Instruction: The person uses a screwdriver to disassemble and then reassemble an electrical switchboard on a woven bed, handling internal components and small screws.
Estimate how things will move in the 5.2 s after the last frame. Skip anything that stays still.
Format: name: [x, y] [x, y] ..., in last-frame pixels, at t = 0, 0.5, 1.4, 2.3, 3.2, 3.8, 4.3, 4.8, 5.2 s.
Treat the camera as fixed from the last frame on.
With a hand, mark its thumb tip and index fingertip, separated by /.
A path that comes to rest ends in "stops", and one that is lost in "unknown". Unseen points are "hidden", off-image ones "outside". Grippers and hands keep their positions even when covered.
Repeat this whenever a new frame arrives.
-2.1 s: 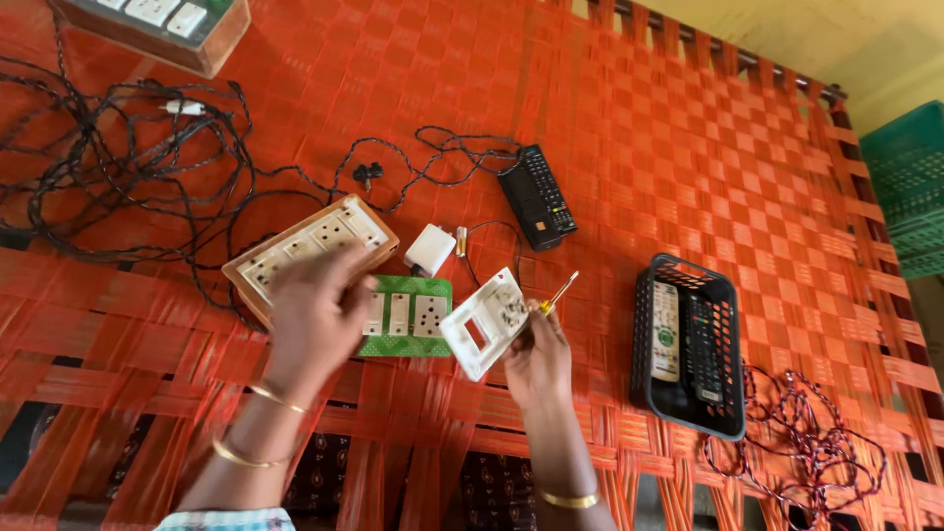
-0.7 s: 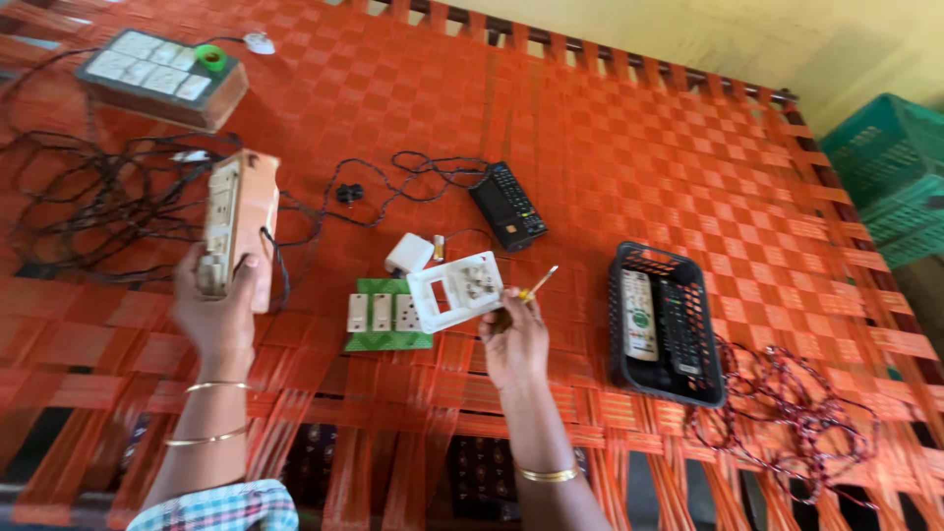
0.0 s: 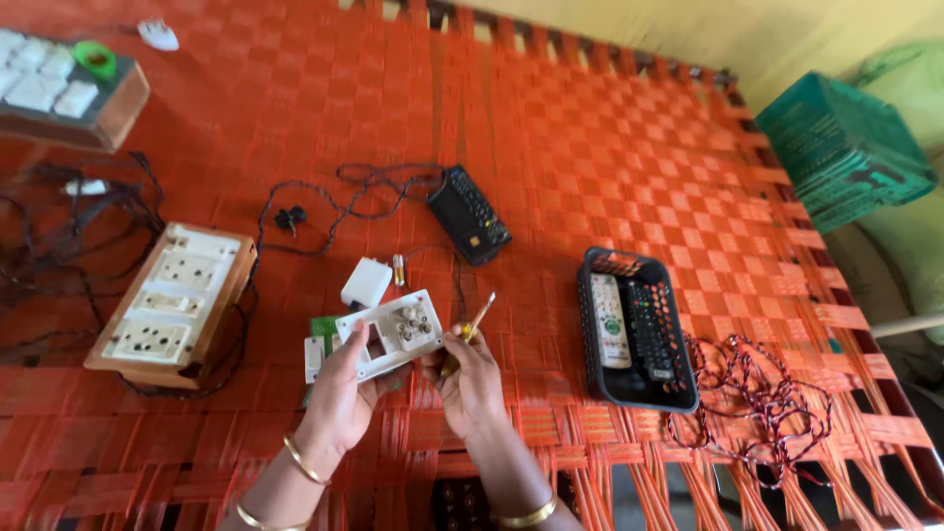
white switch plate with socket: [389, 335] [395, 345] [356, 326] [378, 345] [317, 309] [337, 322] stops
yellow-handled screwdriver: [472, 327] [465, 326] [466, 324] [455, 332] [413, 358] [405, 355] stops
left hand: [356, 322]/[386, 313] [374, 337]/[394, 326] [333, 328]/[345, 316] [353, 339]/[375, 320] [328, 323]/[314, 292] [345, 337]/[333, 302] stops
right hand: [452, 335]/[455, 333] [447, 340]/[452, 333] [459, 330]/[447, 312] [440, 343]/[436, 330] [415, 369]/[414, 342] [414, 370]/[413, 351] [416, 371]/[410, 353] [417, 373]/[409, 349] [407, 364]/[407, 345]

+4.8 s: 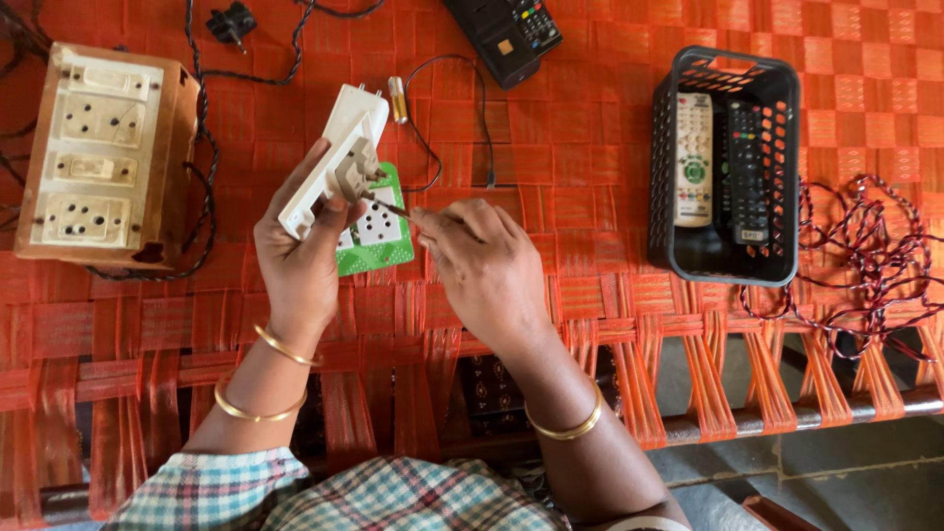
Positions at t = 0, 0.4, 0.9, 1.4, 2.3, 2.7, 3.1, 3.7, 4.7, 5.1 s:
white switch plate with socket: [329, 177] [324, 173] [314, 170] [323, 177] [334, 178] [334, 190] [332, 196] [340, 197] [328, 192] [338, 193]
yellow-handled screwdriver: [411, 217] [409, 218] [414, 217] [414, 219] [417, 228] [435, 233] [468, 227] [465, 216] [410, 228] [411, 226]
left hand: [342, 195]/[324, 146] [337, 190]/[318, 140] [326, 188]/[311, 142] [334, 192]/[322, 149] [348, 198]/[334, 151] [319, 185]/[328, 167] [274, 182]/[324, 158] [284, 185]/[333, 163] [273, 182]/[326, 161] [297, 184]/[337, 164]
right hand: [431, 243]/[419, 213] [417, 233]/[416, 207] [431, 239]/[422, 213] [433, 238]/[419, 215] [424, 240]/[423, 220] [431, 237]/[435, 218] [456, 235]/[466, 208] [477, 231]/[464, 201] [440, 252]/[422, 229] [438, 251]/[422, 225]

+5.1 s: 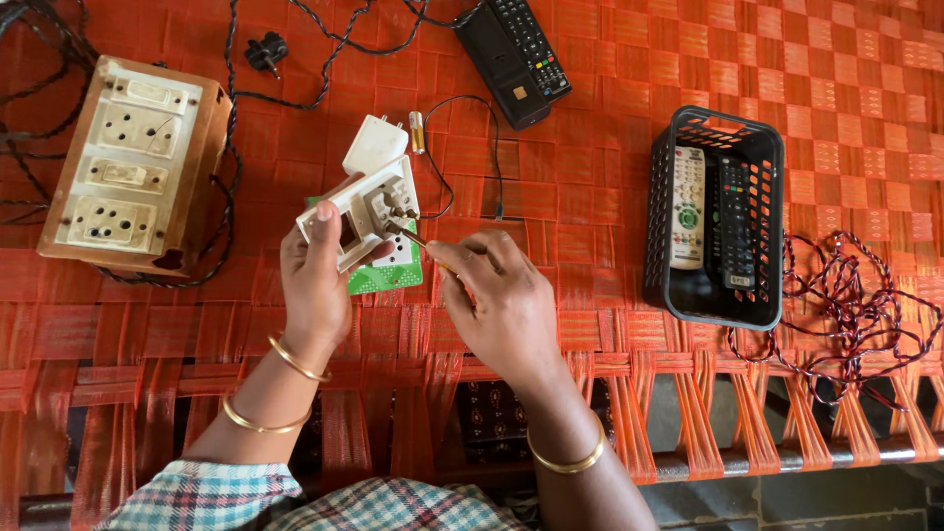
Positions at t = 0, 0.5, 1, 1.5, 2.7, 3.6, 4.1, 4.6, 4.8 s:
white switch plate with socket: [358, 212] [367, 210] [367, 201] [341, 202] [363, 203] [364, 205] [353, 179] [319, 180] [326, 181]
yellow-handled screwdriver: [428, 248] [428, 242] [427, 249] [438, 249] [447, 225] [447, 233] [446, 227] [428, 244] [433, 239]
left hand: [323, 203]/[359, 185] [344, 215]/[365, 183] [356, 219]/[368, 181] [312, 205]/[342, 177] [373, 221]/[368, 187] [375, 221]/[372, 187] [361, 201]/[352, 167] [323, 188]/[315, 171] [331, 195]/[319, 175]
right hand: [451, 274]/[438, 248] [443, 263]/[435, 240] [427, 258]/[426, 242] [451, 257]/[434, 242] [449, 245]/[444, 215] [450, 242]/[448, 233] [442, 241]/[443, 213] [426, 257]/[425, 221] [430, 257]/[431, 215]

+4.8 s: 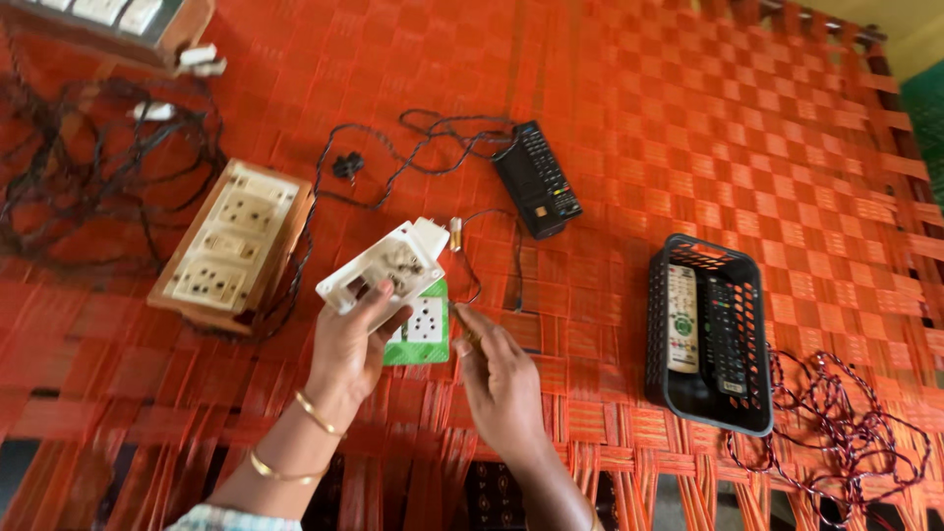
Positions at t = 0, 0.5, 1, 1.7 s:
yellow-handled screwdriver: [465, 330] [450, 319] stops
left hand: [384, 288]/[374, 271] [407, 298]/[399, 274] stops

